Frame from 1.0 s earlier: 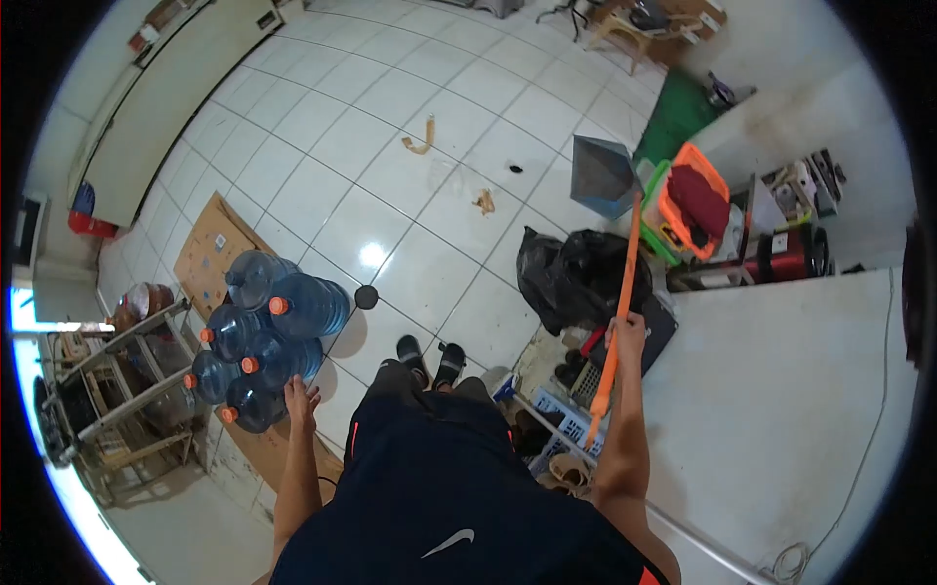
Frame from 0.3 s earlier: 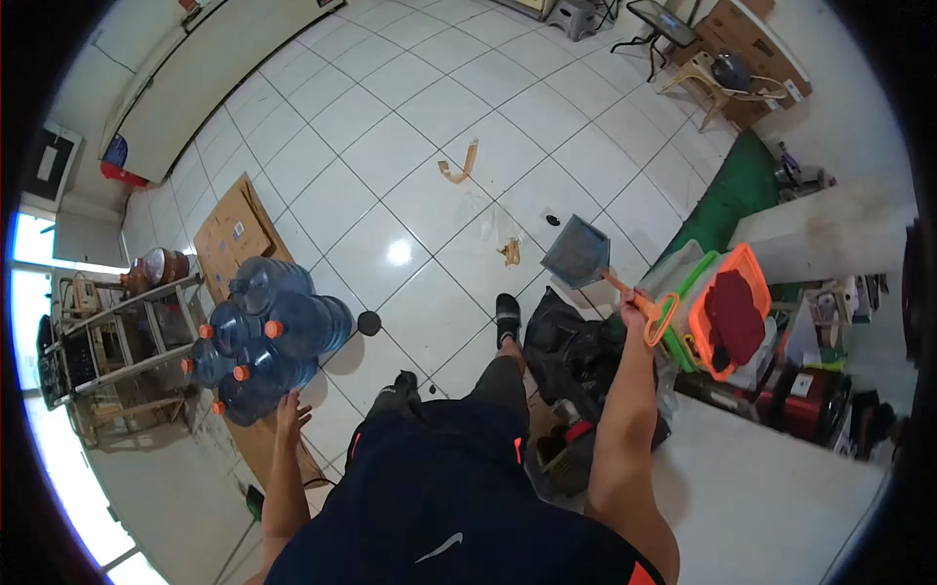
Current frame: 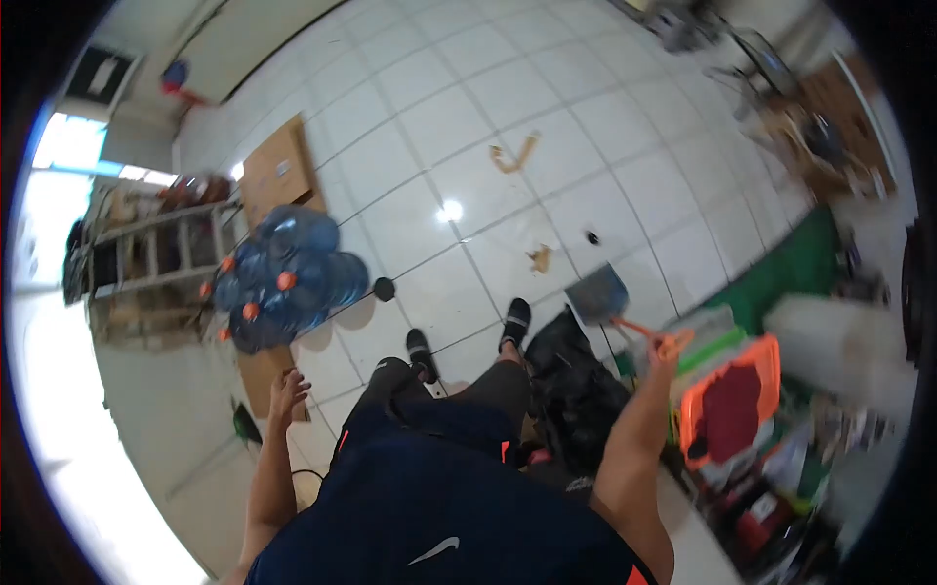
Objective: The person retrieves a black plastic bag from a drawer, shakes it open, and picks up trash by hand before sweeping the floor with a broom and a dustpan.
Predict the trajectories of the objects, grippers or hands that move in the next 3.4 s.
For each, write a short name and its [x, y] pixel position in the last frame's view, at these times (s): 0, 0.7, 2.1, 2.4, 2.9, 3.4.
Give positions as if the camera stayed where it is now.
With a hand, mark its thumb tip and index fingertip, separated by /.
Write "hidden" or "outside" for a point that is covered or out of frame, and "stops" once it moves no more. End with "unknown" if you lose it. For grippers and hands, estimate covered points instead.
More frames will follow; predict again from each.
blue-gray dustpan with orange handle: [602, 301] [571, 321] hidden hidden [582, 340] [582, 340]
green and black broom: [237, 434] [237, 434] [237, 434] [237, 434] [189, 463] [166, 459]
left hand: [295, 371]/[295, 370] [340, 485]/[346, 486] [209, 502]/[212, 504] [188, 483]/[191, 487] [178, 478]/[184, 479] [165, 453]/[165, 451]
right hand: [675, 338]/[670, 340] [505, 306]/[505, 314] [172, 414]/[176, 411] [203, 420]/[206, 413] [197, 447]/[201, 442] [182, 460]/[184, 454]

